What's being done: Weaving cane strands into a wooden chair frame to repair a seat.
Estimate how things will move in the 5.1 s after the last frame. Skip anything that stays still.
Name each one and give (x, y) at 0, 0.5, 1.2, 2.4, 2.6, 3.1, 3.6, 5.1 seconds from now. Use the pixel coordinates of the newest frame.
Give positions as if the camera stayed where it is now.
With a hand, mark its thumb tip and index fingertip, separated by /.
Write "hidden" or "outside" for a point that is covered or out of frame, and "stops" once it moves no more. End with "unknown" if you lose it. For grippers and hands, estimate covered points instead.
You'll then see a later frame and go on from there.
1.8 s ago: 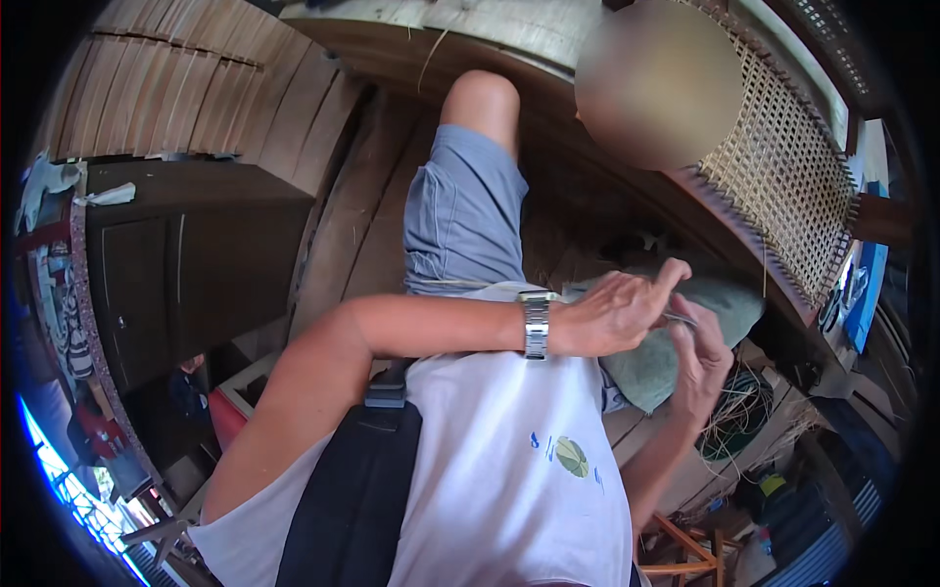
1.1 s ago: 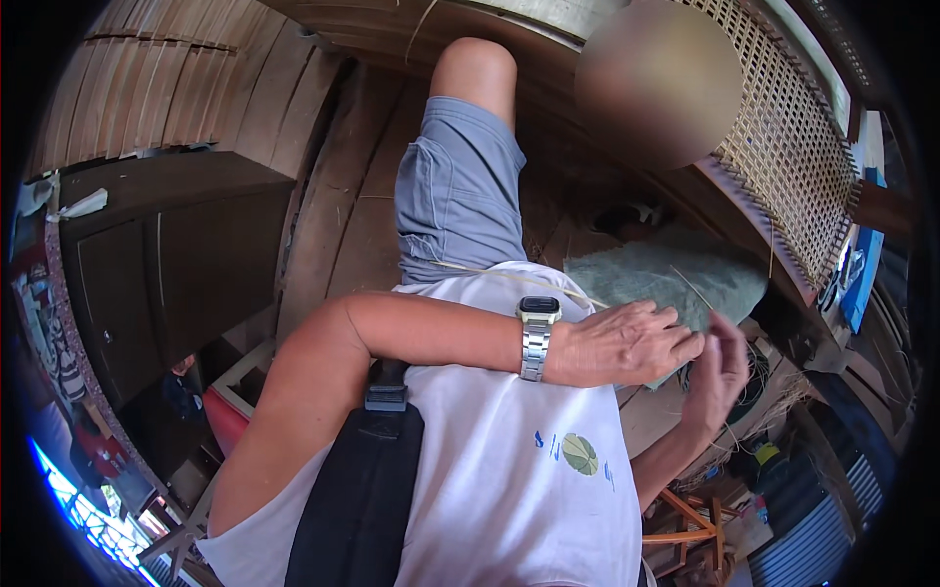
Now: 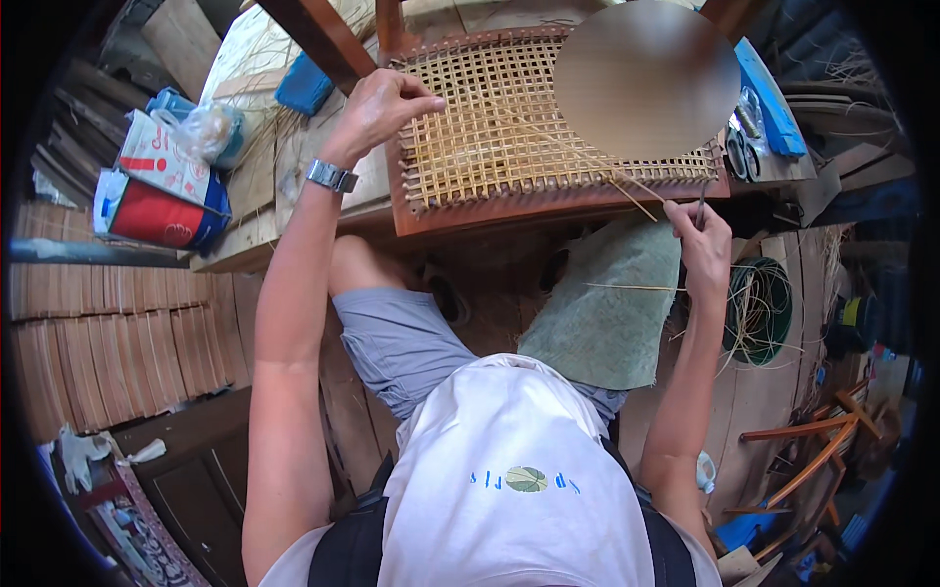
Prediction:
flat metal tweezers: (701, 208) (565, 240) (475, 278) (738, 362) (744, 350) (763, 356) hidden (734, 367)
short cane offcut: (634, 286) (634, 286) (634, 286) (634, 286) (639, 281) (567, 250) hidden hidden
leftover cane strand: (558, 147) (476, 137) hidden hidden hidden hidden hidden hidden
left hand: (440, 107)/(425, 104) (344, 97)/(357, 99) (284, 170)/(293, 150) (570, 284)/(577, 256) (594, 299)/(598, 283) (537, 287)/(530, 288) (485, 325)/(483, 316) (583, 403)/(580, 401)
right hand: (669, 202)/(673, 217) (580, 256)/(582, 259) (467, 295)/(468, 281) (732, 349)/(731, 347) (736, 343)/(735, 343) (762, 339)/(761, 342) (766, 323)/(763, 325) (740, 342)/(736, 336)

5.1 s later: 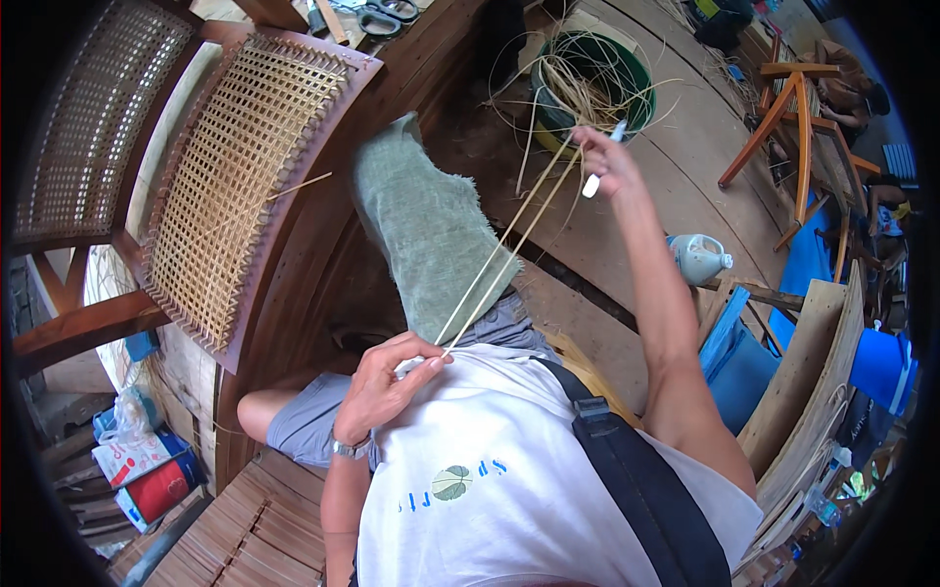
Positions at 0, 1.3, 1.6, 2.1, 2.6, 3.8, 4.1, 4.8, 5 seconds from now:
flat metal tweezers: (605, 157) (473, 237) (462, 248) (506, 210) (523, 210) (542, 198) (564, 171) (616, 109) (710, 55)
long cane strand: (507, 239) (365, 347) (365, 348) (362, 324) (380, 314) (387, 313) (386, 313) (381, 333) (395, 373)
thin cane strand: (517, 249) hidden hidden (408, 336) (416, 328) (331, 266) (320, 328) hidden hidden
left hand: (439, 363)/(444, 359) (281, 461)/(295, 468) (294, 465)/(303, 470) (258, 475)/(270, 482) (261, 466)/(273, 476) (234, 509)/(226, 491) (213, 536)/(208, 519) (212, 557)/(210, 547) (217, 539)/(215, 532)
right hand: (584, 133)/(575, 131) (422, 253)/(421, 243) (411, 261)/(411, 256) (456, 196)/(452, 187) (468, 205)/(463, 192) (519, 167)/(507, 162) (545, 138)/(538, 136) (595, 75)/(587, 75) (700, 4)/outside

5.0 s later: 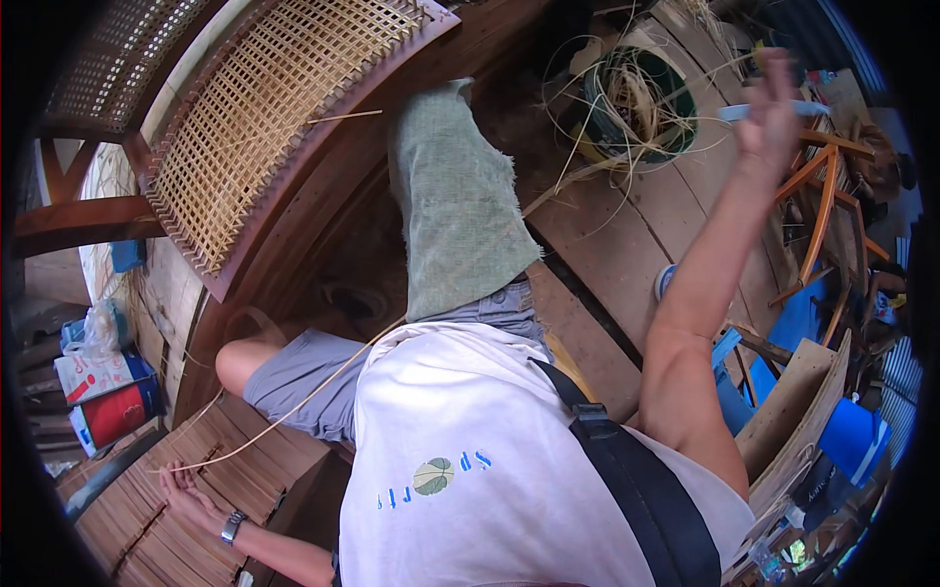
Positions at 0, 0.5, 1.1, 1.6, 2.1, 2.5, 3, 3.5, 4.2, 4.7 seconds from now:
flat metal tweezers: (771, 110) (517, 175) (513, 180) (576, 182) (585, 176) (615, 169) (640, 151) (638, 167) (664, 116) outside
long cane strand: (379, 338) (417, 259) (382, 226) (400, 249) (376, 279) (374, 292) (403, 292) (458, 240) (465, 247) (487, 218)
left hand: (162, 472)/(160, 464) (175, 420)/(170, 398) (326, 277)/(341, 292) (302, 334)/(308, 335) (271, 381)/(274, 378) (258, 406)/(253, 398) (268, 412)/(263, 400) (304, 373)/(304, 374) (340, 355)/(344, 358) (411, 297)/(416, 305)
right hand: (776, 63)/(769, 52) (462, 153)/(466, 145) (468, 148)/(470, 148) (547, 136)/(541, 133) (560, 130)/(551, 122) (598, 120)/(593, 114) (624, 112)/(623, 108) (626, 127)/(627, 122) (649, 109)/(658, 114) outside

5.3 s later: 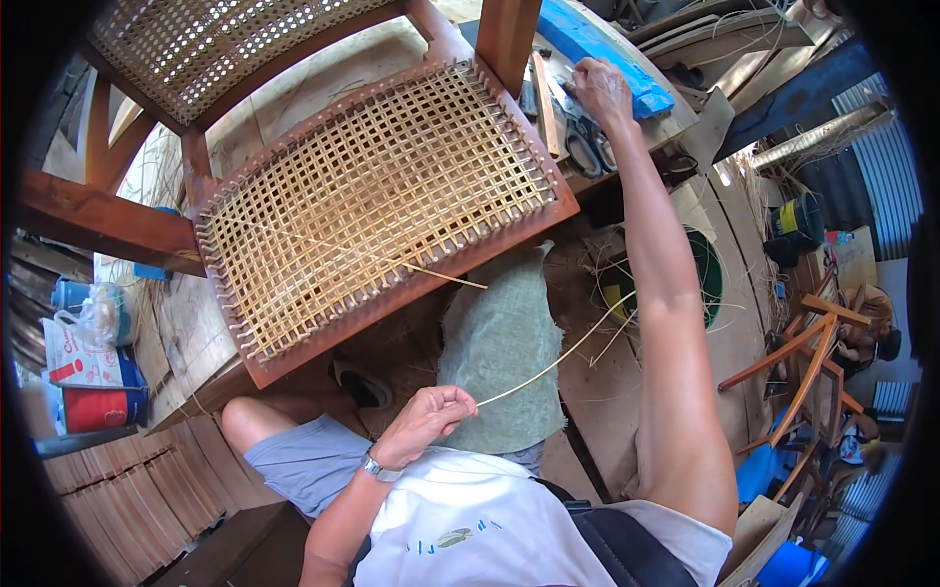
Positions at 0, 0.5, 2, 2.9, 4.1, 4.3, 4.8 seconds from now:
wooden-handled knife: (570, 94) (586, 88) (564, 321) (561, 319) (406, 413) (465, 369) (606, 350)
long cane strand: (555, 362) (545, 341) (517, 338) (447, 380) (365, 404) (408, 434) (412, 435)
left hand: (471, 410)/(476, 414) (468, 393)/(473, 400) (460, 378)/(456, 378) (350, 441)/(350, 441) (379, 475)/(377, 475) (363, 484)/(359, 485) (260, 501)/(260, 504)
right hand: (575, 75)/(580, 70) (592, 84)/(596, 81) (561, 349)/(561, 312) (557, 347)/(551, 309) (395, 444)/(395, 440) (433, 409)/(432, 406) (566, 345)/(568, 334)

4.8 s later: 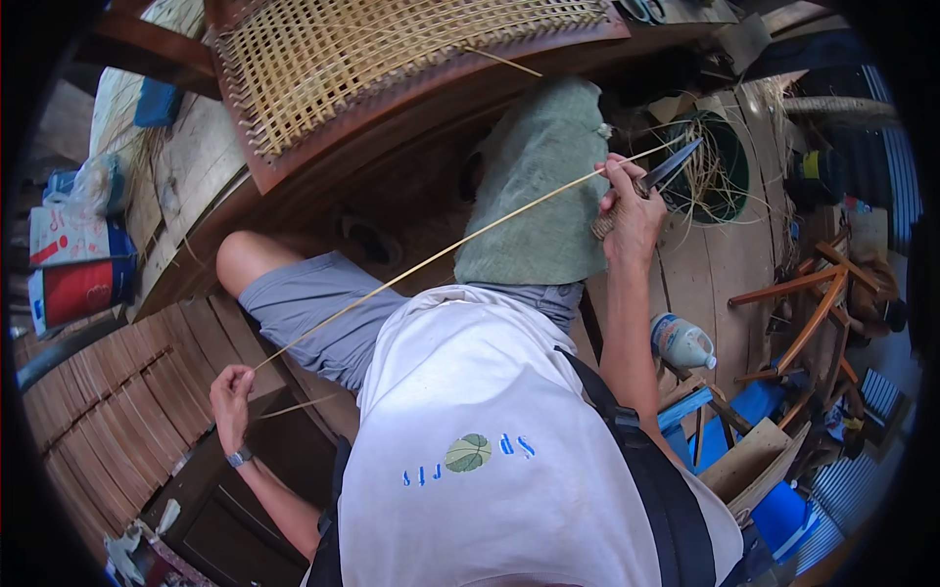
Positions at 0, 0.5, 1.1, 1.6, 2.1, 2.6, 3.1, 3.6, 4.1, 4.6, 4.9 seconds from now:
wooden-handled knife: (648, 182) (632, 187) (641, 187) (644, 188) (614, 184) (567, 205) (540, 214) (513, 184) outside hidden hidden
long cane strand: (433, 258) (490, 236) (477, 240) (459, 258) (435, 264) (397, 292) (395, 287) (385, 273) (363, 243) (307, 248) (293, 338)
left hand: (250, 373)/(251, 377) (243, 348)/(240, 339) (379, 308)/(391, 307) (354, 334)/(361, 329) (330, 315)/(333, 284) (484, 235)/(480, 237) (486, 208)/(484, 215) (498, 212)/(493, 220) (397, 212)/(401, 211) (416, 195)/(415, 194) (323, 266)/(323, 257)
right hand: (611, 162)/(610, 157) (578, 178)/(575, 172) (592, 171)/(589, 163) (602, 168)/(599, 157) (552, 188)/(553, 179) (522, 209)/(503, 194) (555, 197)/(504, 191) (551, 184)/(539, 160) outside (480, 116)/(456, 84) (365, 211)/(348, 208)

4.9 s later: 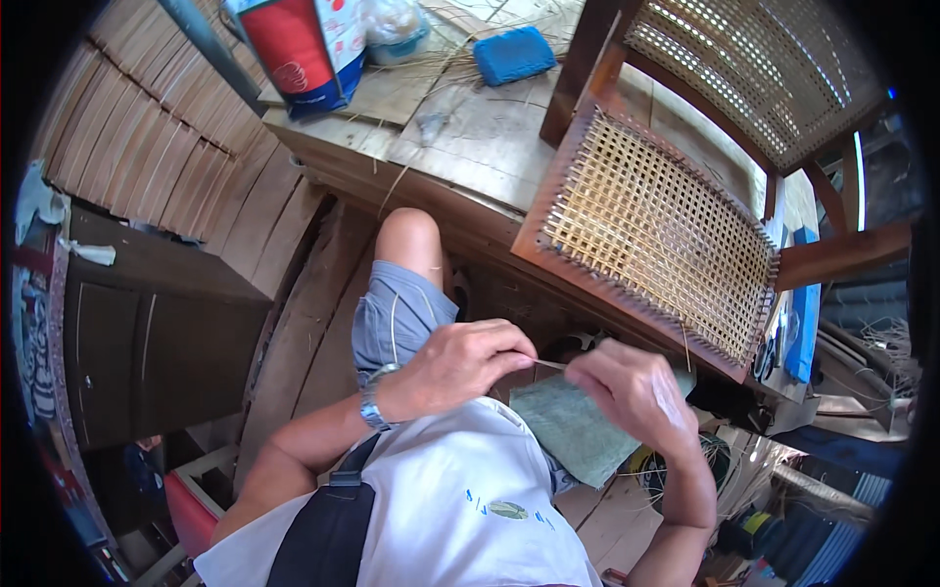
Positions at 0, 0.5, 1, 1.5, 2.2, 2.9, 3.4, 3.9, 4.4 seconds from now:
small white wad: (430, 126) (430, 126) (416, 170) (442, 298) (472, 317) (458, 363) (664, 318) (764, 423) (530, 370)
long cane strand: (441, 367) (308, 230) (358, 223) (428, 311) (475, 306) (507, 305) (526, 348) (467, 264) (532, 309)
left hand: (522, 360)/(523, 353) (309, 296)/(324, 289) (345, 314)/(357, 311) (383, 356)/(396, 356) (410, 360)/(427, 366) (437, 374)/(446, 377) (403, 375)/(409, 388) (286, 245)/(295, 249) (497, 383)/(496, 384)
right hand: (588, 371)/(583, 359) (453, 123)/(466, 102) (427, 170)/(422, 174) (437, 314)/(424, 296) (469, 329)/(457, 310) (454, 379)/(441, 349) (651, 319)/(666, 300) (762, 412)/(765, 408) (532, 386)/(525, 350)

